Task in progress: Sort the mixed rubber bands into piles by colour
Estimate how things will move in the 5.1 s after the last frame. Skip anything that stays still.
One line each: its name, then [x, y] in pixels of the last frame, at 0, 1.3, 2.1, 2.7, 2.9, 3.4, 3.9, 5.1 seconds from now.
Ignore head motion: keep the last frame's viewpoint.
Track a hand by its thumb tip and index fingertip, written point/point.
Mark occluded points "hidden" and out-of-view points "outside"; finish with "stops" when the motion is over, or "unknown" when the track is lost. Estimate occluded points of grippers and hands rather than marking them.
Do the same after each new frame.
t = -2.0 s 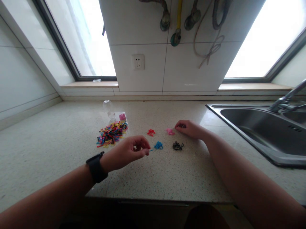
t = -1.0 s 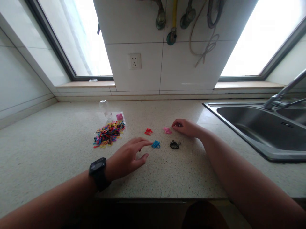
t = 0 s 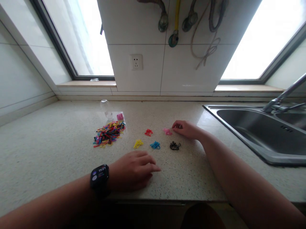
yellow rubber band: hidden hidden [123, 130] [158, 125] [158, 126] [155, 129] [141, 145] hidden
left hand: [150, 175]/[160, 170] [150, 185]/[155, 182] [150, 185]/[155, 181] [150, 185]/[154, 182] [150, 185]/[154, 182] [151, 185]/[155, 182] [150, 184]/[155, 182] [145, 173]/[151, 171]
right hand: [174, 130]/[173, 129] [159, 121]/[160, 121] [124, 131]/[126, 131] [159, 124]/[159, 126] [159, 126]/[160, 127] [156, 129]/[155, 130] [143, 145]/[144, 145] [175, 123]/[174, 125]

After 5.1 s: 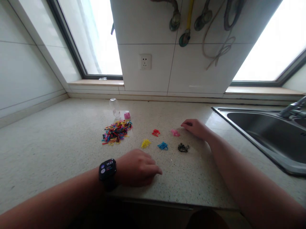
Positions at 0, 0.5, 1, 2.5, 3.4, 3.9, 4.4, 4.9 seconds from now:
pink rubber band: hidden hidden [122, 126] [166, 131] [173, 133] [172, 133] hidden hidden
left hand: [154, 174]/[159, 173] [122, 121]/[119, 122] [123, 126]/[122, 126] [160, 150]/[171, 135] [172, 141]/[173, 137] [170, 139]/[169, 140] [156, 131]/[157, 130] [155, 172]/[162, 174]

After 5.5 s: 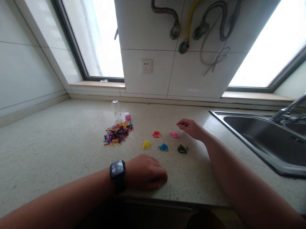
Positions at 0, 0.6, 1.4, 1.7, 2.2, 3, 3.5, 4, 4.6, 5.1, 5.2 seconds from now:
red rubber band: hidden [134, 129] [146, 126] [162, 129] [160, 132] [158, 134] hidden hidden hidden hidden hidden
left hand: [160, 182]/[163, 182] [162, 184]/[164, 183] [161, 184]/[164, 182] [162, 183]/[163, 183] [161, 182]/[164, 183] [160, 182]/[164, 183] [161, 182]/[164, 183] [158, 179]/[163, 180] [123, 125]/[125, 121] [125, 126]/[125, 125] [124, 126]/[124, 126]
right hand: [178, 126]/[177, 126] [136, 130]/[137, 127] [146, 126]/[146, 125] [164, 129]/[163, 128] [164, 133]/[163, 133] [163, 140]/[156, 137] [176, 126]/[171, 125] [182, 127]/[179, 125] stops

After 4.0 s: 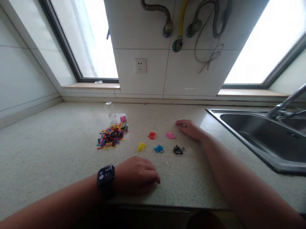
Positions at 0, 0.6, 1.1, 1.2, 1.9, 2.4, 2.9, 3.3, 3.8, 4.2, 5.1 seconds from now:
yellow rubber band: hidden hidden hidden hidden [117, 126] [131, 129] [141, 147] hidden hidden hidden hidden
left hand: [153, 183]/[158, 183] [117, 127]/[120, 123] [119, 128]/[119, 127] [119, 128]/[119, 127] [117, 125]/[117, 125] [130, 130]/[130, 130] [141, 146]/[141, 146] [143, 152]/[147, 152] [154, 180]/[160, 177] [153, 181]/[160, 177] [154, 182]/[157, 178]
right hand: [179, 127]/[176, 124] [179, 127]/[176, 124] [179, 127]/[176, 124] [179, 127]/[176, 124] [179, 127]/[176, 124] [179, 127]/[176, 125] [179, 127]/[176, 125] [179, 127]/[176, 125] [179, 127]/[176, 123] [168, 118]/[166, 115] [129, 126]/[130, 126]

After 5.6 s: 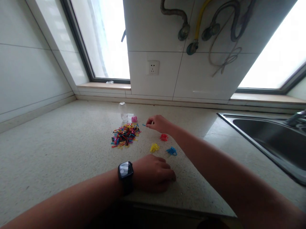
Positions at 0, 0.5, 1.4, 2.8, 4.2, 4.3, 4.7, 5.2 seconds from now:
blue rubber band: [144, 125] [174, 129] [171, 149] hidden hidden hidden hidden hidden
left hand: [169, 185]/[173, 181] [169, 183]/[173, 182] [168, 183]/[173, 182] [152, 147]/[156, 146] [136, 129]/[131, 130] stops
right hand: [147, 126]/[147, 126] [175, 131]/[175, 132] [174, 148]/[173, 149] [189, 132]/[186, 131] stops

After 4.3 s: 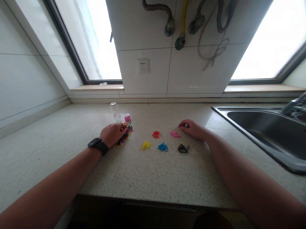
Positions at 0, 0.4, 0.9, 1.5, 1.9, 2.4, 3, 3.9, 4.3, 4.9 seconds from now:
black rubber band: hidden hidden hidden hidden hidden [127, 129] [165, 147] [184, 149] hidden hidden
left hand: [128, 128]/[124, 130] [128, 128]/[124, 130] [127, 127]/[123, 128] [127, 128]/[124, 128] [127, 128]/[125, 129] [127, 128]/[124, 129] [162, 149]/[160, 149] [179, 152]/[176, 154] [176, 170]/[173, 170] [162, 183]/[167, 182]

